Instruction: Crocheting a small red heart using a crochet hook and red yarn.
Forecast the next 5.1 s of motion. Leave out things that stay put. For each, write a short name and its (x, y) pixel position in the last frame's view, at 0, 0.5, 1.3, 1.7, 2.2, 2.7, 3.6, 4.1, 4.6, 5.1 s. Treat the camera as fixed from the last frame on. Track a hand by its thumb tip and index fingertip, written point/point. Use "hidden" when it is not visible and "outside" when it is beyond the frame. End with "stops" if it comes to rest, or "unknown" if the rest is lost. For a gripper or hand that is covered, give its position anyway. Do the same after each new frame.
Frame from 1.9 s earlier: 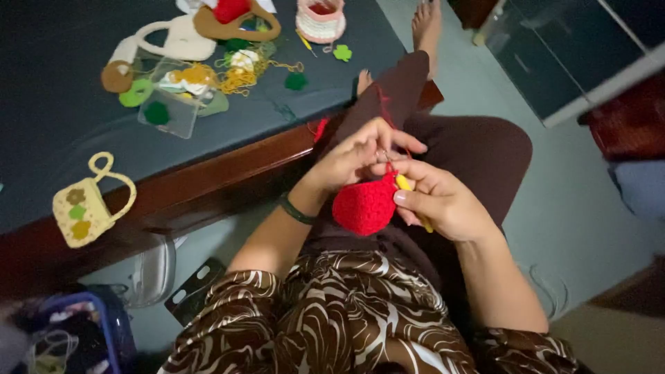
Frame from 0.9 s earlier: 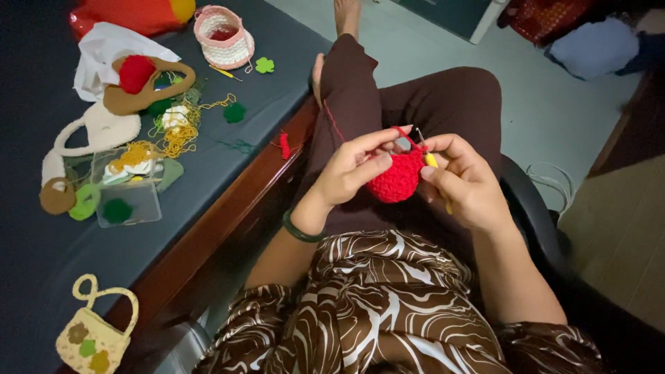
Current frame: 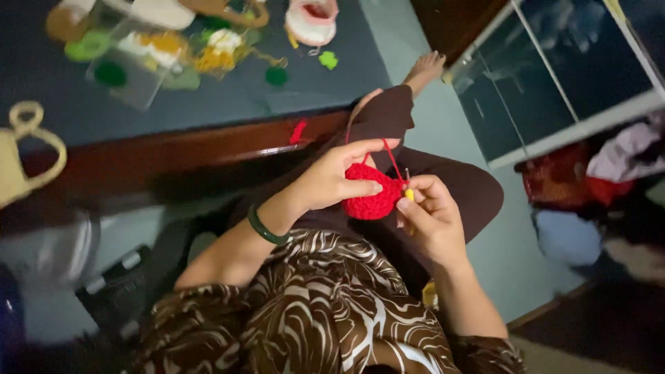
red crochet piece with working yarn: (371, 194) (347, 233) (357, 215) (370, 221) (352, 225) (372, 218) (386, 221) (387, 218) (382, 214) (404, 203)
yellow-handled crochet hook: (409, 196) (385, 227) (394, 211) (410, 217) (386, 227) (398, 226) (408, 225) (411, 227) (404, 227) (412, 222)
left hand: (381, 191)/(387, 145) (358, 232)/(366, 175) (367, 210)/(384, 158) (390, 231)/(406, 164) (371, 231)/(385, 168) (385, 217)/(395, 165) (387, 234)/(378, 219) (398, 226)/(408, 190) (393, 226)/(387, 212) (365, 263)/(379, 269)
right hand: (399, 202)/(405, 186) (363, 235)/(370, 220) (386, 216)/(389, 199) (409, 222)/(406, 204) (385, 233)/(382, 215) (403, 229)/(399, 206) (409, 231)/(410, 209) (411, 233)/(414, 208) (405, 234)/(406, 212) (413, 228)/(417, 205)

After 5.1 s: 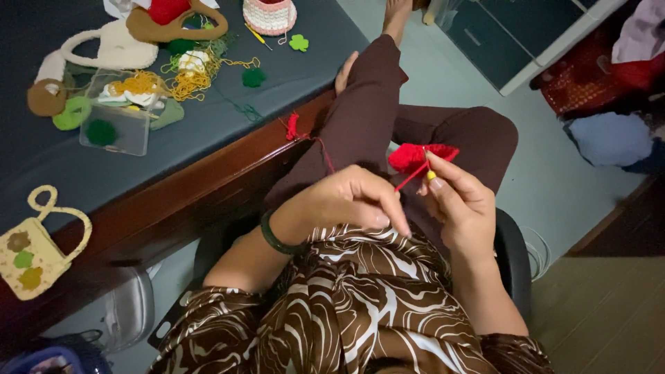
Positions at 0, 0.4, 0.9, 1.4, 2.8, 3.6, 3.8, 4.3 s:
red crochet piece with working yarn: (419, 158) (418, 146) (417, 171) (388, 195) (388, 205) (399, 174) (387, 188) (386, 191)
yellow-handled crochet hook: (431, 177) (432, 179) (433, 180) (419, 185) (426, 181) (415, 186) stops
left hand: (389, 226)/(405, 230) (399, 185)/(407, 155) (402, 177)/(403, 142) (411, 183)/(418, 123) (409, 183)/(397, 108) (398, 175)/(420, 138) (409, 182)/(424, 134) (405, 187)/(415, 130)
right hand: (434, 183)/(433, 157) (436, 186)/(435, 159) (438, 187)/(437, 160) (421, 190)/(417, 163) (424, 186)/(429, 169) (416, 189)/(407, 167) (418, 190)/(411, 167) (422, 192)/(414, 169)

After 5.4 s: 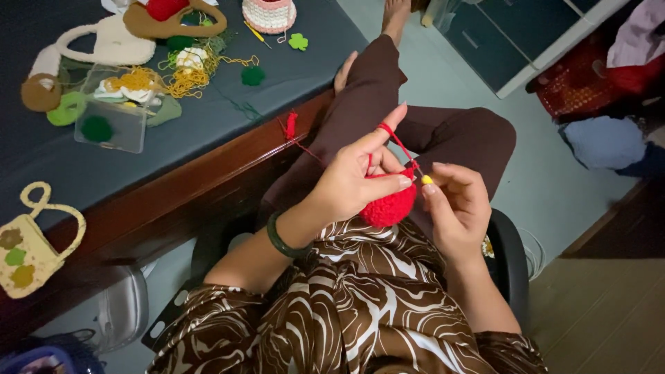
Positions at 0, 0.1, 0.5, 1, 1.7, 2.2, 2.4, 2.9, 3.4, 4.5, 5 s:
red crochet piece with working yarn: (388, 203) (389, 204) (385, 205) (380, 205) (380, 206) (385, 207) (385, 207) (382, 210) (390, 177) (383, 187) (393, 175)
yellow-handled crochet hook: (427, 181) (428, 182) (426, 178) (421, 179) (415, 195) (429, 190) (430, 189) (421, 192) (414, 188) (410, 185) (414, 177)
left hand: (408, 182)/(400, 111) (409, 183)/(401, 110) (405, 182)/(398, 112) (398, 179)/(398, 111) (396, 182)/(403, 122) (403, 188)/(416, 142) (405, 187)/(417, 144) (402, 192)/(407, 127) (405, 187)/(435, 131) (391, 186)/(415, 144) (404, 181)/(417, 153)
right hand: (429, 186)/(439, 166) (430, 187)/(439, 168) (430, 184)/(427, 171) (424, 187)/(420, 177) (415, 202)/(402, 177) (434, 195)/(423, 167) (435, 194)/(425, 165) (421, 197)/(411, 169) (417, 189)/(409, 157) (443, 198)/(416, 186) (425, 192)/(412, 179)

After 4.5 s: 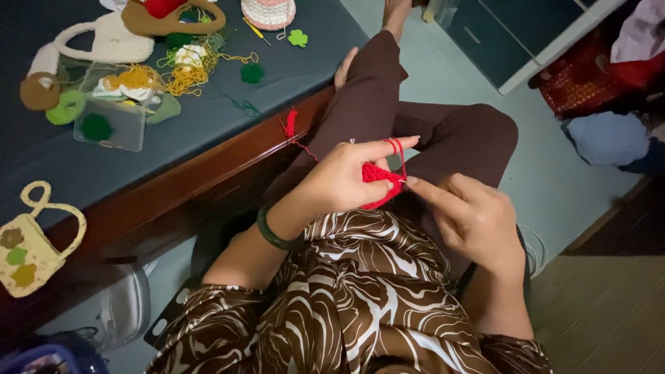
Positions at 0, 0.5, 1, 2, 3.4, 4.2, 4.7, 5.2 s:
red crochet piece with working yarn: (381, 185) (392, 173) (384, 179) (391, 177) (392, 193) (396, 186) (387, 194) (376, 200)
yellow-handled crochet hook: (409, 183) (413, 175) (415, 177) (419, 182) (425, 182) stops
left hand: (390, 184)/(414, 141) (403, 178)/(416, 150) (401, 177)/(409, 128) (406, 180)/(412, 161) (403, 181)/(400, 153) (423, 179)/(423, 144) (405, 180)/(413, 146) (386, 184)/(411, 155)
right hand: (443, 196)/(415, 183) (424, 189)/(411, 176) (434, 186)/(419, 166) (425, 186)/(412, 168) (427, 187)/(419, 167) (429, 180)/(425, 157) (435, 183)/(434, 172) (430, 191)/(428, 180)

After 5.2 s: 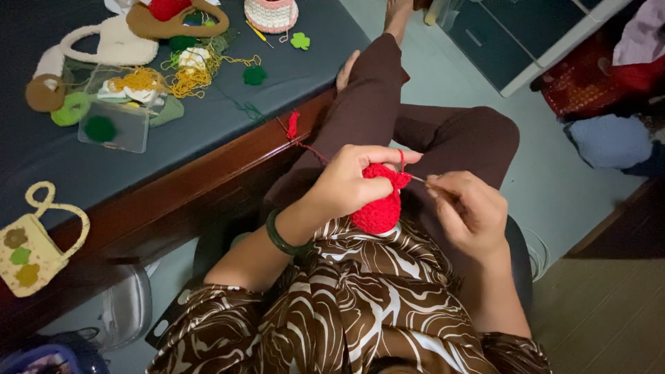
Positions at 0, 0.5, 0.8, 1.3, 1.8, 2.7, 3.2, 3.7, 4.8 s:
red crochet piece with working yarn: (378, 202) (371, 205) (368, 205) (381, 203) (409, 176) (393, 175) (388, 181) (392, 192) (384, 196)
left hand: (388, 186)/(413, 157) (379, 190)/(412, 169) (379, 191)/(408, 174) (395, 194)/(412, 174) (416, 180)/(424, 162) (403, 179)/(411, 161) (399, 181)/(413, 150) (403, 190)/(405, 182) (403, 184)/(414, 137)
right hand: (432, 193)/(430, 182) (433, 197)/(429, 193) (432, 200)/(429, 195) (425, 196)/(411, 174) (433, 183)/(429, 153) (432, 192)/(414, 177) (428, 187)/(413, 171) (432, 196)/(417, 181) (423, 186)/(426, 175)

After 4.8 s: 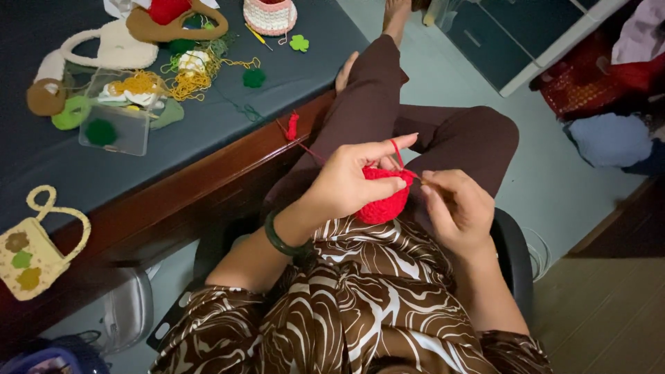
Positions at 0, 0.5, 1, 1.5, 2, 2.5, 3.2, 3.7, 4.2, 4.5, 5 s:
red crochet piece with working yarn: (383, 196) (375, 200) (377, 205) (378, 204) (381, 205) (384, 196) (390, 194) (385, 198) (378, 206) (377, 205) (372, 207)
yellow-handled crochet hook: (425, 182) (427, 184) (428, 196) (426, 192) (423, 194) (422, 196) (422, 186) (425, 183) (426, 189) stops
left hand: (402, 185)/(413, 138) (396, 188)/(413, 148) (397, 193)/(415, 152) (396, 196)/(414, 159) (395, 199)/(417, 164) (399, 199)/(418, 162) (412, 184)/(417, 134) (403, 187)/(407, 129) (397, 191)/(411, 138) stops
right hand: (422, 186)/(425, 175) (436, 197)/(431, 189) (432, 196)/(426, 191) (431, 197)/(425, 192) (428, 200)/(421, 195) (424, 200)/(416, 186) (426, 188)/(429, 167) (428, 190)/(426, 180) (432, 197)/(427, 192) stops

